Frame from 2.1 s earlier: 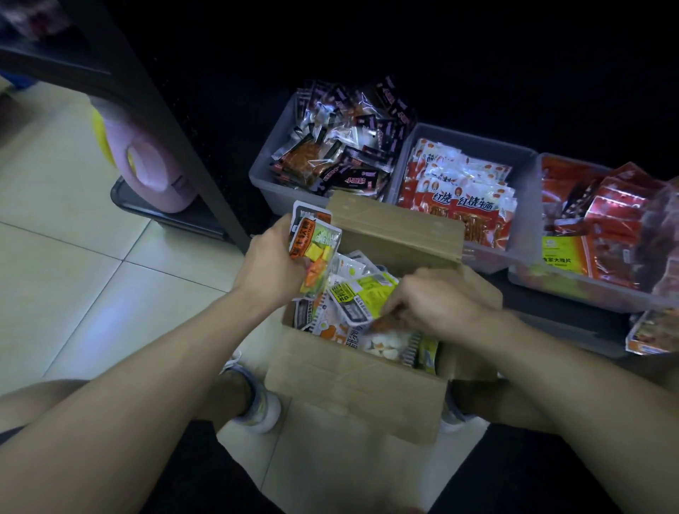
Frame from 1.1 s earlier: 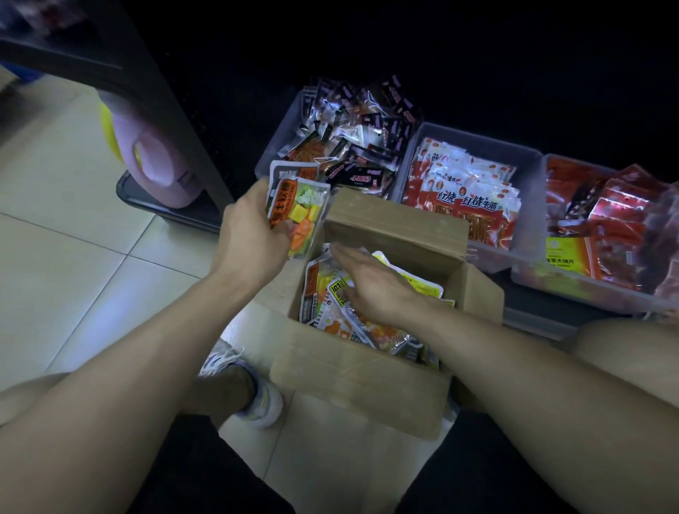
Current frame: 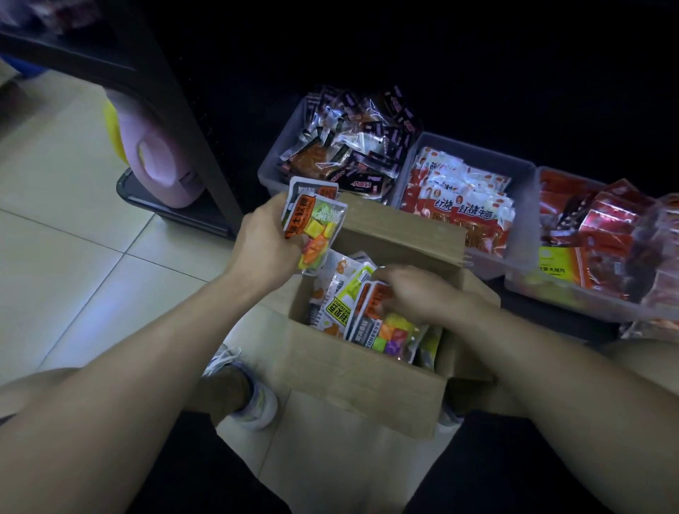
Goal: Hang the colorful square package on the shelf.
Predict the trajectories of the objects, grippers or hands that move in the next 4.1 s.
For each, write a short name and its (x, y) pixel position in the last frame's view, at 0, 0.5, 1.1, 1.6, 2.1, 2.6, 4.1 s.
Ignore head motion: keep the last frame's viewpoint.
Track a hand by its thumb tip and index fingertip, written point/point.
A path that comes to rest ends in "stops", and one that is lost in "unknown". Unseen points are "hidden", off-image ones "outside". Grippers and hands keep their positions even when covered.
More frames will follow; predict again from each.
yellow-label jelly bean packet: hidden hidden hidden hidden hidden (416, 273) (424, 189)
yellow-label jelly bean packet: hidden hidden (401, 309) (401, 309) (401, 309) (401, 309) (397, 211)
yellow-label jelly bean packet: (346, 297) (354, 304) (395, 182) (379, 232) (350, 233) (336, 225) (355, 149)
orange-label colorful square candy packet: (386, 323) (387, 330) (400, 252) (374, 292) (340, 288) (330, 279) (347, 226)
orange-label colorful square candy packet: (363, 311) (367, 316) (344, 244) hidden hidden hidden hidden
orange-label colorful square candy packet: (315, 232) (324, 249) (318, 228) hidden hidden hidden hidden
orange-label colorful square candy packet: (311, 191) (324, 209) (300, 200) hidden hidden hidden hidden
left hand: (299, 236)/(303, 205) (312, 249)/(315, 218) (333, 240)/(339, 216) (366, 290)/(355, 256) (349, 282)/(330, 231) (332, 271)/(315, 224) (362, 203)/(341, 185)
right hand: (380, 311)/(373, 289) (380, 330)/(382, 310) (396, 235)/(392, 225) (370, 266)/(365, 269) (443, 335)/(437, 327) (429, 255)/(431, 260) (431, 194)/(430, 198)

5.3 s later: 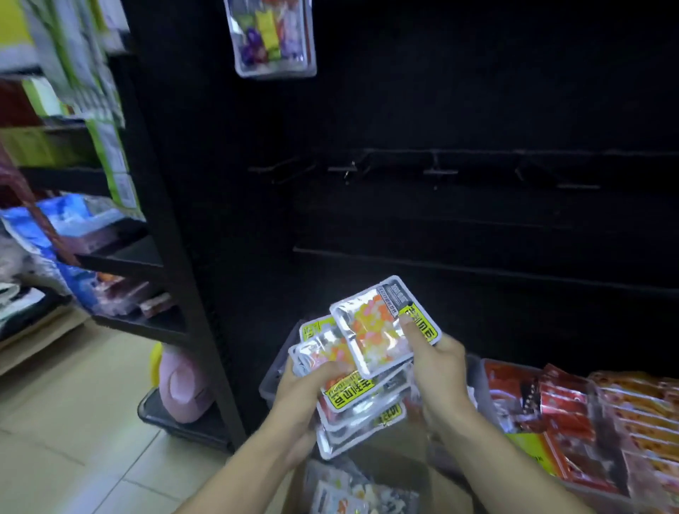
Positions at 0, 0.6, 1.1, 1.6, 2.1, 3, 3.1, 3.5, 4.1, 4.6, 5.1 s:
yellow-label jelly bean packet: (384, 324) (356, 33) (348, 14) (344, 3) outside outside outside outside outside outside hidden
yellow-label jelly bean packet: (337, 366) (325, 171) (323, 147) (320, 125) (341, 133) (367, 105) (374, 104) (384, 107) (367, 156) (358, 37) outside
yellow-label jelly bean packet: (363, 430) (338, 246) (339, 221) (339, 199) (365, 209) (375, 212) (370, 217) (327, 221) (354, 235) (324, 213) (312, 196)
yellow-label jelly bean packet: (316, 329) (280, 141) (280, 123) (280, 108) (298, 115) (300, 107) (301, 109) (276, 124) (284, 147) (267, 108) (269, 81)
orange-label colorful square candy packet: (359, 411) (344, 214) (339, 190) (335, 170) (360, 180) (361, 172) (359, 168) (304, 165) (328, 196) (303, 152) (297, 141)
left hand: (355, 375)/(343, 349) (326, 176)/(319, 171) unknown
right hand: (402, 316)/(399, 348) (385, 36)/(374, 50) unknown

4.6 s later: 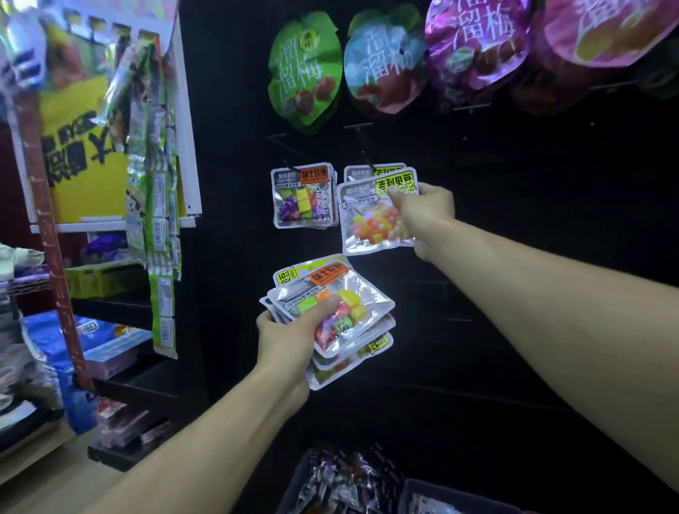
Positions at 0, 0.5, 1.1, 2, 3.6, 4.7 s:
yellow-label jelly bean packet: (379, 213) (365, 183) (371, 196) stops
yellow-label jelly bean packet: (352, 362) (343, 349) (346, 359) (374, 375) (277, 390) (322, 379)
yellow-label jelly bean packet: (306, 270) (310, 253) (309, 263) (316, 282) (242, 285) (280, 298)
orange-label colorful square candy packet: (334, 305) (326, 297) (326, 304) (396, 278) (299, 198) (296, 199)
orange-label colorful square candy packet: hidden hidden (351, 343) (354, 335) (263, 345) (360, 305)
left hand: (346, 298)/(309, 299) (342, 290)/(304, 280) (338, 300)/(306, 292) (362, 311)/(339, 307) (267, 332)/(242, 314) (298, 323)/(288, 321)
right hand: (389, 188)/(388, 194) (391, 165)/(382, 174) (393, 192)/(405, 184) (418, 255)/(415, 264) (329, 202)/(339, 189) (369, 292)/(375, 281)

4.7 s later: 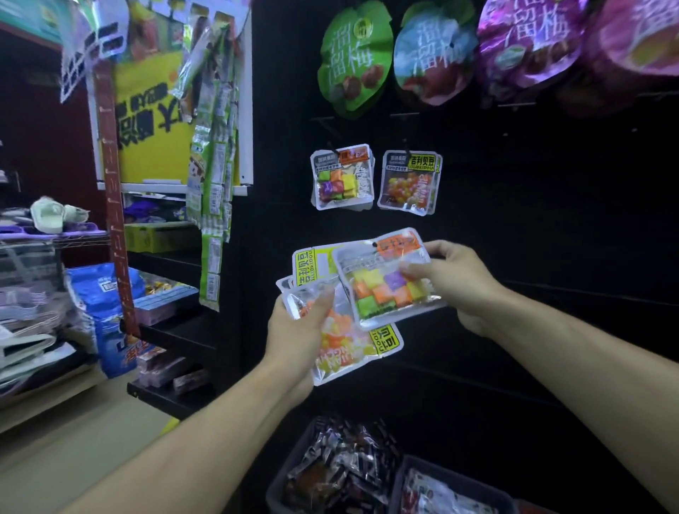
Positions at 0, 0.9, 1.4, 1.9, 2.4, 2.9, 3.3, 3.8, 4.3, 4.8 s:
yellow-label jelly bean packet: (350, 339) (294, 301) (299, 314) (300, 313) (322, 323) (376, 314) (411, 290) (420, 208) (400, 170) (405, 179)
yellow-label jelly bean packet: (319, 265) (292, 245) (294, 261) (299, 257) (316, 260) (355, 255) (352, 287) (368, 290) (368, 273) (373, 272)
orange-label colorful square candy packet: (389, 279) (328, 167) (327, 170) (335, 178) stops
orange-label colorful square candy packet: hidden hidden hidden hidden hidden hidden (317, 295) (313, 293) (314, 270) (318, 266)
left hand: (334, 288)/(324, 287) (288, 263)/(280, 259) (292, 280)/(287, 274) (290, 278)/(288, 271) (315, 284)/(306, 277) (327, 266)/(338, 281) (342, 298)/(344, 290) (333, 297)/(335, 285) (335, 276)/(338, 263) (339, 273)/(341, 260)
right hand: (400, 268)/(406, 259) (344, 156)/(350, 156) (352, 163)/(355, 157) (351, 173)/(367, 172) (328, 264)/(350, 231) (380, 325)/(390, 282) (415, 294)/(426, 285) (441, 187)/(434, 187) (421, 152)/(417, 160) (419, 162)/(429, 165)

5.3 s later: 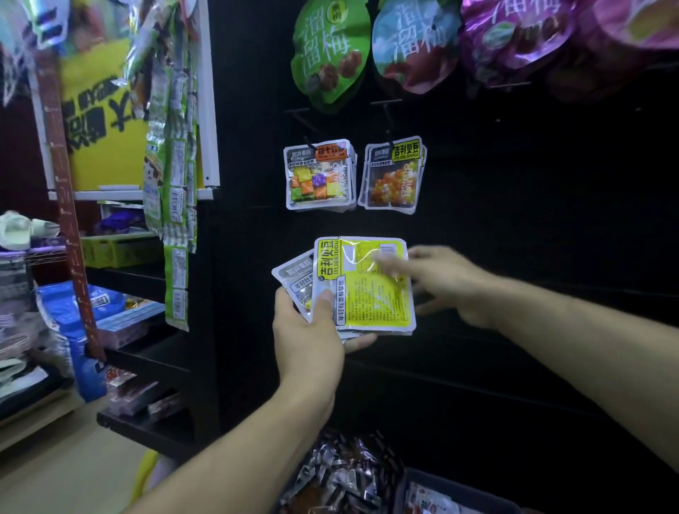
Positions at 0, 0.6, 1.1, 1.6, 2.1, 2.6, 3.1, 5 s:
yellow-label jelly bean packet: (364, 284) (427, 280) (353, 327) (387, 322) (389, 161) (390, 169) (394, 174) (395, 169)
orange-label colorful square candy packet: hidden (357, 320) (321, 281) (321, 304) (349, 272) (337, 289) (335, 299) hidden
orange-label colorful square candy packet: (296, 279) (288, 312) (282, 309) (268, 292) (287, 249) (278, 267) (276, 281) hidden
left hand: (324, 288)/(323, 274) (324, 317)/(314, 304) (325, 315)/(323, 292) (292, 296)/(295, 289) (312, 261)/(314, 248) (304, 279)/(305, 267) (299, 289)/(301, 277) unknown
right hand: (370, 256)/(380, 269) (431, 274)/(435, 262) (402, 364)/(345, 340) (395, 336)/(396, 294) (398, 152)/(391, 150) (402, 161)/(405, 156) (413, 192)/(421, 183) unknown

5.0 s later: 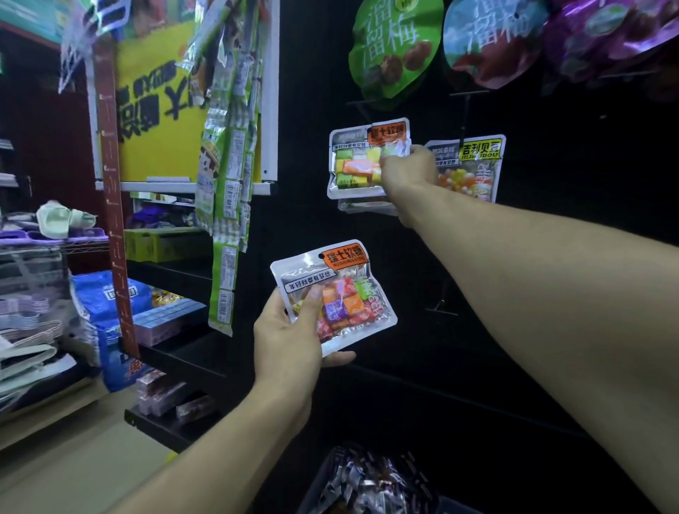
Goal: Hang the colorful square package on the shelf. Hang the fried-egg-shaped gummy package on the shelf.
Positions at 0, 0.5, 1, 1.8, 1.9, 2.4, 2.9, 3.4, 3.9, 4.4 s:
orange-label colorful square candy packet: hidden hidden (350, 310) (391, 239) (386, 217) (370, 160) (368, 166) (374, 177) (388, 188) hidden

